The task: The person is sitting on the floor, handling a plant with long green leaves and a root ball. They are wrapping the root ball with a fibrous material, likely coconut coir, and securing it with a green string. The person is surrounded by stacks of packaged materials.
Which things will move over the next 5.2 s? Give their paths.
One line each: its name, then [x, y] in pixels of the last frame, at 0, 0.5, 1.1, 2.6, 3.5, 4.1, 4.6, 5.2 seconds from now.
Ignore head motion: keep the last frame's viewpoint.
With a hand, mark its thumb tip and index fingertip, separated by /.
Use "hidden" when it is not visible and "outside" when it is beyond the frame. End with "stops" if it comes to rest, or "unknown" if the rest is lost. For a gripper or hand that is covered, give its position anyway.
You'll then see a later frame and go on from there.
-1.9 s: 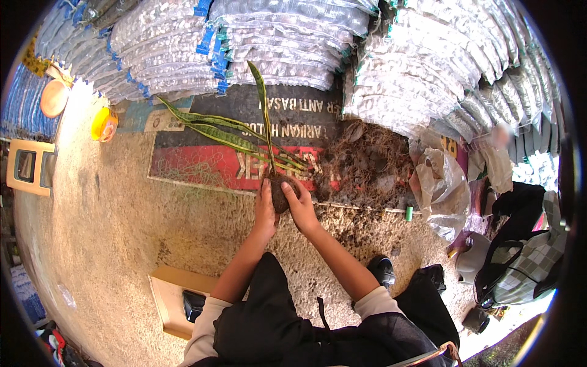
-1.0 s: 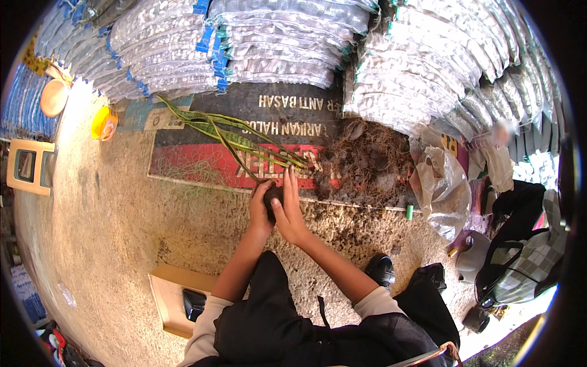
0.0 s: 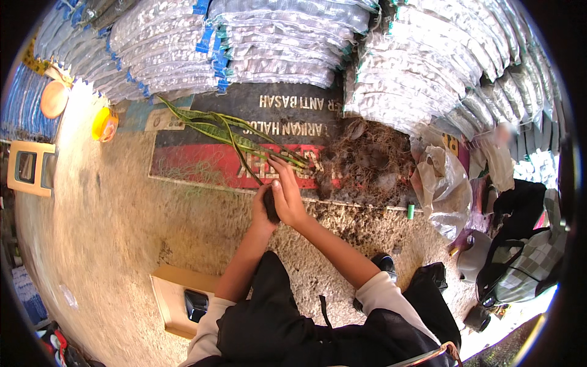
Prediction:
snake plant with coir-wrapped root ball: [271, 202] [270, 201] [266, 201] [275, 195] [269, 180] [285, 185] [446, 191] [436, 194]
left hand: [264, 182]/[275, 180] [263, 181]/[273, 179] [251, 177]/[271, 168] [260, 179]/[275, 175] [255, 159]/[266, 156] [268, 147]/[288, 148] [444, 140]/[448, 153] [428, 170]/[426, 161]
right hand: [272, 185]/[274, 161] [278, 218]/[276, 189] [261, 217]/[265, 170] [269, 203]/[282, 179] [293, 169]/[293, 139] [288, 202]/[280, 157] [460, 215]/[479, 175] [451, 204]/[448, 179]

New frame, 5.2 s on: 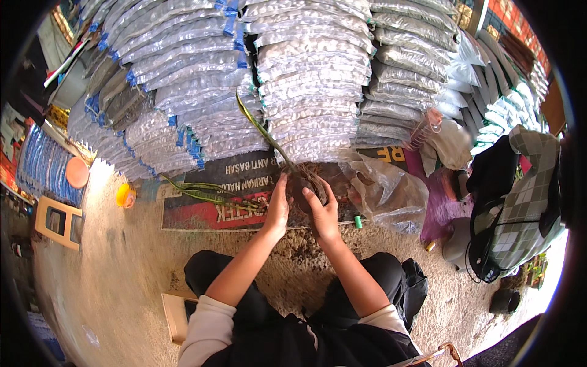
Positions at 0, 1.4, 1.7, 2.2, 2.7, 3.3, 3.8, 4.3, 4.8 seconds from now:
snake plant with coir-wrapped root ball: [302, 191] [289, 205] [286, 205] [291, 195] [283, 200] [285, 198] [293, 194] [287, 200] [289, 200]
left hand: [283, 178]/[296, 174] [278, 187]/[290, 184] [282, 186]/[288, 185] [267, 183]/[281, 180] [266, 184]/[289, 179] [275, 188]/[283, 185] [267, 186]/[283, 179] [274, 190]/[289, 184] [272, 191]/[285, 187]
right hand: [304, 191]/[311, 178] [279, 217]/[285, 190] [312, 196]/[314, 173] [284, 201]/[298, 180] [276, 207]/[288, 186] [276, 208]/[296, 179] [285, 200]/[301, 178] [282, 203]/[292, 183] [284, 200]/[296, 181]

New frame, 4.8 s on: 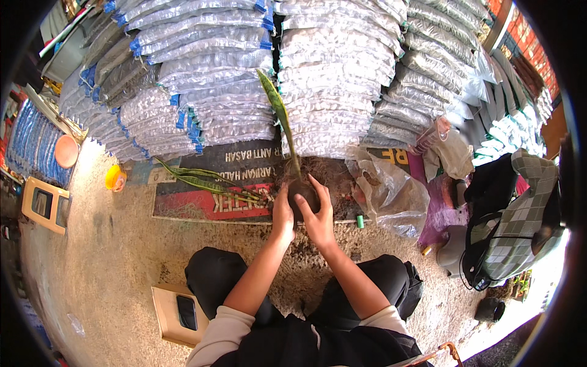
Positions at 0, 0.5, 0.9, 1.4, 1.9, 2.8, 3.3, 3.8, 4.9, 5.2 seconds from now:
snake plant with coir-wrapped root ball: [302, 196] [302, 200] [298, 204] [302, 196] [292, 197] [280, 199] [283, 199] [291, 193] [239, 212] [230, 206]
left hand: [283, 185]/[297, 182] [287, 183]/[299, 181] [290, 184]/[298, 183] [283, 180]/[295, 177] [279, 177]/[285, 179] [269, 175]/[278, 179] [265, 178]/[284, 183] [277, 182]/[287, 178] [227, 193]/[239, 195] [216, 189]/[229, 189]
right hand: [299, 197]/[312, 177] [296, 202]/[313, 177] [303, 199]/[313, 179] [298, 201]/[309, 183] [294, 209]/[302, 182] [280, 222]/[277, 200] [283, 216]/[292, 185] [292, 200]/[301, 179] [283, 220]/[283, 211] [278, 214]/[278, 207]

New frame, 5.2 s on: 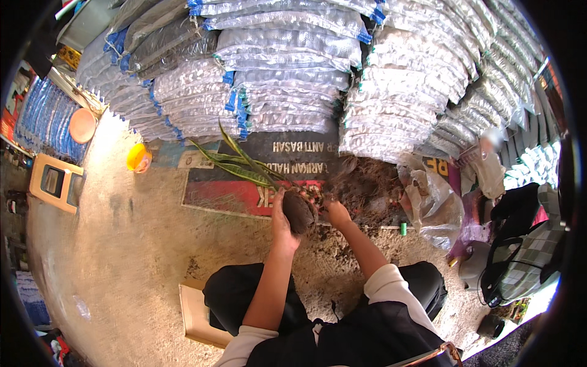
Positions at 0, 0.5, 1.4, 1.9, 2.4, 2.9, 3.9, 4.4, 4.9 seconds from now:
snake plant with coir-wrapped root ball: [296, 210] [333, 188] [386, 203] [376, 210] [376, 211] [370, 208] [375, 202] [383, 203] [380, 203]
small clump of brown coir fiber: [329, 197] [417, 201] [421, 203] hidden hidden hidden hidden hidden hidden
left hand: [280, 189]/[296, 190] [316, 175]/[333, 173] [377, 188]/[395, 184] [361, 190]/[378, 192] [365, 190]/[379, 189] [351, 186]/[369, 184] [359, 185]/[373, 183] [369, 187]/[380, 182] [366, 185]/[377, 183]
right hand: [325, 214]/[324, 205] [399, 204]/[399, 194] [421, 198]/[416, 188] [384, 221]/[394, 196] [387, 215]/[389, 190] [391, 201]/[386, 183] [384, 210]/[389, 185] [379, 215]/[398, 181] [374, 218]/[394, 185]

